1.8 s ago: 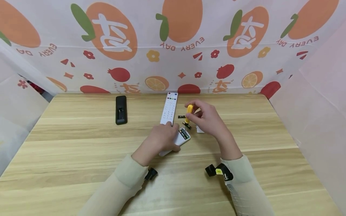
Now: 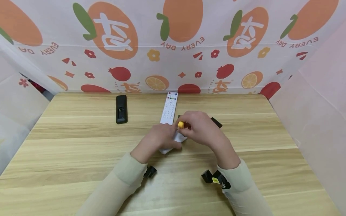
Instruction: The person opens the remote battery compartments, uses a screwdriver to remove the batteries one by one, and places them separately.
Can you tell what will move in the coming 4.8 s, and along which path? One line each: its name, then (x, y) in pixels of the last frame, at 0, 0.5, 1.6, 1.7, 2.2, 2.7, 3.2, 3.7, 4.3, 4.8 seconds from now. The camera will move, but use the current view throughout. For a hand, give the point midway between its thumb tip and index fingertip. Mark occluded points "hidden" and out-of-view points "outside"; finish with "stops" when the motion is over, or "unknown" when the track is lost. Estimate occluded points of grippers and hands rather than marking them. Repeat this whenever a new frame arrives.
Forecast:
yellow-handled screwdriver: (181, 125) (181, 125) (186, 117) (186, 117) (185, 117) (185, 117) (180, 123) (179, 124) (180, 137) (181, 133)
black and gold battery: (181, 115) (181, 115) (181, 115) (181, 115) (181, 115) (181, 115) (181, 115) (181, 115) (181, 115) (182, 108)
right hand: (168, 129) (168, 128) (172, 121) (172, 121) (172, 121) (172, 122) (168, 129) (167, 130) (169, 141) (170, 136)

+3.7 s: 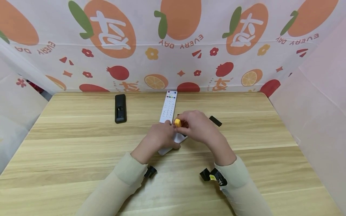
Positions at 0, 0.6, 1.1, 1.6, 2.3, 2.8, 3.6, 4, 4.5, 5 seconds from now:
yellow-handled screwdriver: (178, 123) (179, 136) (180, 132) (197, 104) (211, 97) (213, 96) (219, 96) (221, 95) (228, 101) (231, 111)
short white remote: (176, 140) (174, 142) (173, 141) (176, 138) (169, 132) (151, 120) (142, 106) (141, 107) (138, 108) (138, 108)
black and gold battery: (180, 115) (180, 115) (181, 107) (183, 97) stops
left hand: (168, 139) (169, 140) (169, 138) (168, 139) (159, 132) (144, 120) (134, 110) (133, 110) (131, 111) (134, 111)
right hand: (166, 130) (168, 141) (169, 135) (183, 107) (194, 98) (195, 96) (204, 89) (207, 90) (218, 98) (220, 110)

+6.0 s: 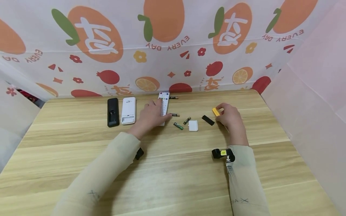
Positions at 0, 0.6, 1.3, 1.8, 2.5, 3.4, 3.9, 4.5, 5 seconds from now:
long white remote: (163, 108) (157, 107) (165, 101) (173, 103) (174, 109) (172, 120) (168, 123) (164, 124) (164, 131)
narrow white battery cover: hidden hidden (168, 114) (180, 116) (181, 119) (180, 122) (178, 124) (187, 108) (199, 113)
black and silver battery: hidden hidden hidden hidden hidden hidden hidden (179, 125) (178, 133)
black and silver battery: hidden hidden hidden hidden hidden hidden hidden (178, 126) (177, 135)
left hand: (156, 107) (148, 103) (153, 97) (161, 100) (167, 107) (168, 119) (163, 124) (157, 126) (156, 133)
right hand: (208, 113) (208, 111) (187, 100) (170, 102) (169, 109) (171, 117) (167, 118) (177, 107) (191, 117)

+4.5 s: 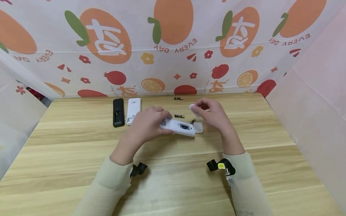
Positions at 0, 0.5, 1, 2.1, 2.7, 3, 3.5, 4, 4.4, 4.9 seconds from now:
yellow-handled screwdriver: hidden hidden hidden (207, 107) (183, 117) (182, 120) (180, 125) (185, 123) (186, 120) (176, 131)
long white remote: (172, 125) (171, 132) (169, 137) stops
narrow white battery cover: (194, 110) (205, 115) (206, 124) stops
black and silver battery: (185, 126) (184, 134) (181, 136) (181, 136) (181, 136) (181, 136) (182, 138) (182, 135) stops
black and silver battery: (185, 128) (184, 136) (180, 138) (180, 138) (180, 138) (180, 138) (180, 138) (180, 138) (180, 138) hidden
left hand: (163, 127) (162, 134) (160, 139) (161, 140) stops
right hand: (183, 109) (196, 118) (196, 120) (196, 104) (173, 110) (170, 119) (167, 130) (171, 131) (172, 127) (165, 138)

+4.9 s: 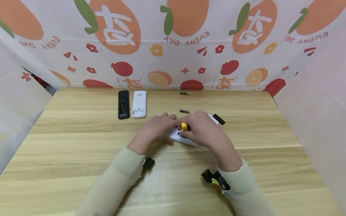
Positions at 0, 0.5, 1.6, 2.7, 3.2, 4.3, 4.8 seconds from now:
yellow-handled screwdriver: (184, 127) (188, 124) (183, 125) (196, 117) (194, 118) (192, 114) (187, 125)
right hand: (172, 134) (174, 130) (172, 131) (181, 125) (179, 126) (176, 121) (173, 132)

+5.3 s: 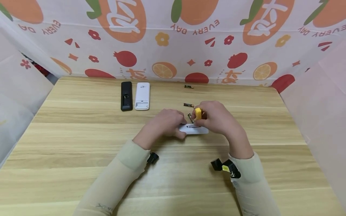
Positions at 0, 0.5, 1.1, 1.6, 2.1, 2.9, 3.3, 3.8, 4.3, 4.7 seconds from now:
yellow-handled screwdriver: (198, 115) (206, 106) (203, 110) (197, 114) (197, 122) (201, 118) (206, 111) (230, 95) (231, 97) (233, 96)
long white remote: (184, 128) (183, 131) (182, 132) (182, 132) (182, 132) (184, 128) (184, 129) (180, 130) (174, 103) (171, 98)
black and silver battery: (193, 127) (198, 108) stops
black and silver battery: (194, 130) (194, 130) (194, 130) (194, 130) (194, 132) (193, 125) (194, 121) (196, 116) stops
left hand: (174, 132) (176, 133) (176, 133) (176, 134) (176, 134) (175, 132) (175, 133) (173, 130) (170, 106) (166, 101)
right hand: (185, 122) (190, 111) (189, 113) (184, 120) (186, 128) (188, 124) (192, 115) (213, 91) (216, 90) (219, 91)

